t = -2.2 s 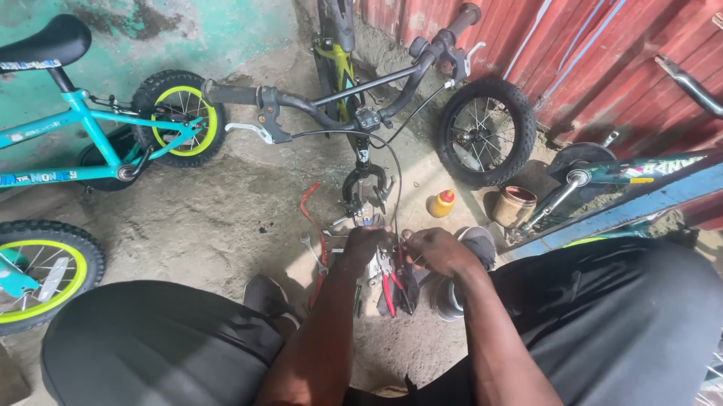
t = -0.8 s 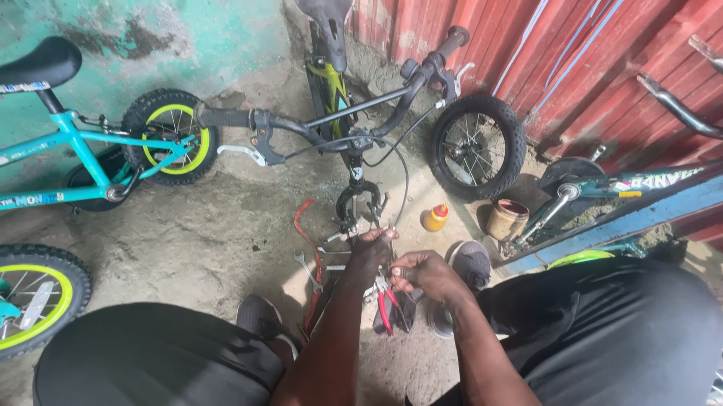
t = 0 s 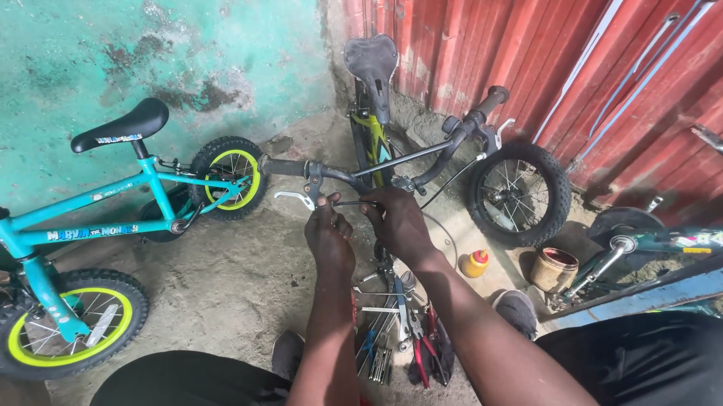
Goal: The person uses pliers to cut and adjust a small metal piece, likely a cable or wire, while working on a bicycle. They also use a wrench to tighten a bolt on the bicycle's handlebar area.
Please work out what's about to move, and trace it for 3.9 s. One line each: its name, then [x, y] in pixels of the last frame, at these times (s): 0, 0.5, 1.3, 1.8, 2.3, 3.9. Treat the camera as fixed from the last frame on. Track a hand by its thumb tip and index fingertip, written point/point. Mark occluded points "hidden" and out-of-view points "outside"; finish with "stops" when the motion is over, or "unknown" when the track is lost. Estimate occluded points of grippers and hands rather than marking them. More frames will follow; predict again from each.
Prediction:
black and yellow-green child's bicycle: [384, 176] [384, 176] [380, 176] [349, 179] [321, 210] [318, 169]
black brake cable housing: [441, 227] [484, 225] [495, 238] [588, 232] hidden hidden
thin metal brake wire: [343, 203] [355, 207] [368, 218] [397, 206] hidden hidden
left hand: [319, 199]/[337, 195] [311, 205]/[327, 201] [320, 211]/[345, 219] [293, 214]/[317, 223] [302, 266]/[307, 269] [313, 208]/[325, 217]
right hand: [364, 204]/[361, 196] [406, 208]/[404, 208] [423, 215]/[417, 222] [501, 204]/[493, 218] [320, 192]/[320, 186] [280, 147]/[291, 163]

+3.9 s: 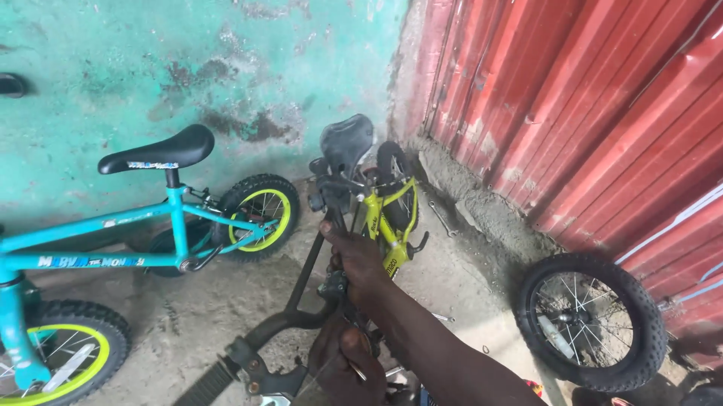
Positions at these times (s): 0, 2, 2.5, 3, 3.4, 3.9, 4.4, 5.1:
black and yellow-green child's bicycle: [364, 254] [380, 276] [382, 277] [379, 276] [379, 279] [376, 277] [390, 266] [392, 255]
right hand: [328, 227]/[336, 246] [407, 207]/[419, 212] [413, 209]/[417, 224] [428, 224]/[442, 239] [490, 285]/[467, 286] [397, 247]/[380, 249] [387, 248]/[382, 255] [388, 228]/[387, 232]

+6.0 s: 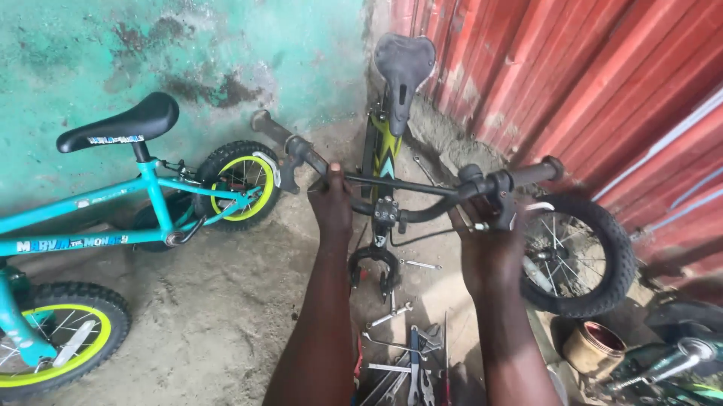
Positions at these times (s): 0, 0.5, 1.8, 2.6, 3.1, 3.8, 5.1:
thin metal brake wire: hidden hidden [356, 275] [342, 281] [321, 270] [424, 267] [526, 355]
left hand: [332, 164]/[347, 189] [317, 171]/[330, 191] [325, 257]/[348, 269] [295, 212]/[298, 212] [287, 221]/[291, 214] [326, 223]/[337, 226] [399, 299]/[414, 304]
right hand: [547, 208]/[495, 182] [493, 176]/[456, 183] [386, 329]/[398, 282] [387, 303]/[381, 292] [338, 351]/[329, 314] [512, 298]/[495, 296] [630, 260]/[620, 251]

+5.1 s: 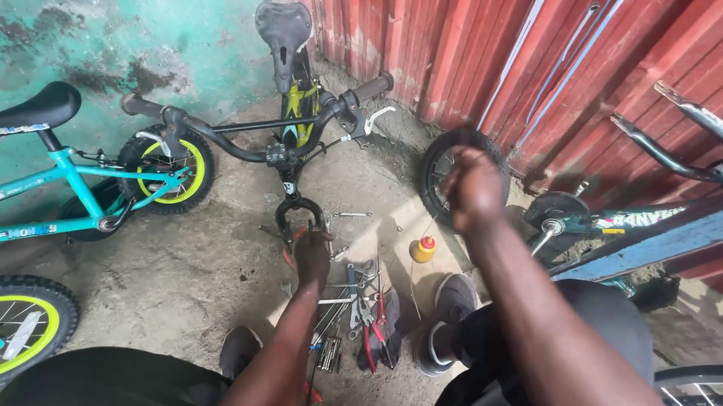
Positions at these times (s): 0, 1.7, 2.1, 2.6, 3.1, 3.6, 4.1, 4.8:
thin metal brake wire: [416, 254] [351, 271] [388, 235] [378, 255] [385, 258] [374, 264] [365, 255] [348, 254]
left hand: [320, 238]/[334, 241] [306, 264]/[305, 269] [307, 267]/[309, 275] [374, 256]/[383, 262] [377, 259]/[386, 261] [354, 263]/[365, 267] [357, 262]/[369, 288] [349, 242]/[352, 243]
right hand: [466, 160]/[458, 154] [385, 277]/[384, 280] [422, 241]/[421, 238] [387, 258]/[385, 254] [395, 251]/[392, 253] [393, 264]/[389, 264] [381, 242]/[369, 239] [349, 270]/[343, 268]

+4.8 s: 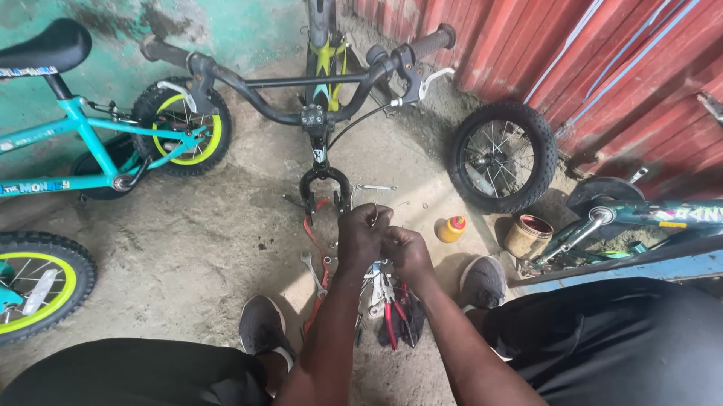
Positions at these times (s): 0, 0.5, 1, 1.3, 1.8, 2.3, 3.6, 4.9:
red-handled pliers: [391, 308] [393, 294] [403, 330] [428, 231] [429, 228] [420, 220] [416, 230] [419, 224]
thin metal brake wire: [382, 226] [369, 267] [361, 234] [370, 186] [402, 177] [393, 180] [390, 186] [384, 189]
left hand: [384, 213]/[387, 214] [366, 273]/[366, 275] [355, 229]/[367, 236] [361, 187]/[373, 196] [389, 176]/[400, 186] [383, 180]/[392, 179] [384, 188]/[383, 186] [375, 189]/[379, 190]
right hand: [381, 242]/[375, 240] [386, 296]/[408, 288] [401, 316]/[395, 317] [416, 274]/[421, 277] [423, 258]/[424, 241] [419, 257]/[426, 240] [417, 250]/[410, 262] [417, 258]/[419, 236]

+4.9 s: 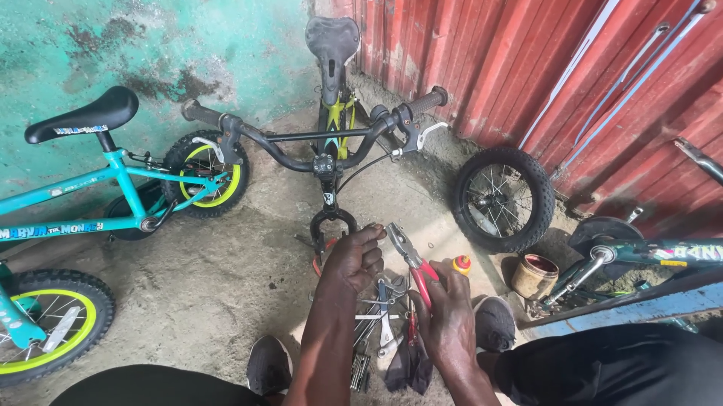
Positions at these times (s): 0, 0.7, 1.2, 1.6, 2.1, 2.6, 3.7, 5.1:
left hand: [376, 230]/[379, 231] [375, 234]/[377, 234] [380, 229]/[380, 233] [382, 230]/[382, 233] [377, 233]/[383, 233] [389, 232]/[388, 231] [395, 237]/[398, 241] [385, 227]/[392, 230]
right hand: [414, 295]/[416, 274] [416, 293]/[415, 273] [416, 297]/[413, 279] [414, 295]/[407, 285] [422, 295]/[423, 287] [414, 292]/[412, 289] [421, 285]/[410, 298] [420, 286]/[412, 287]

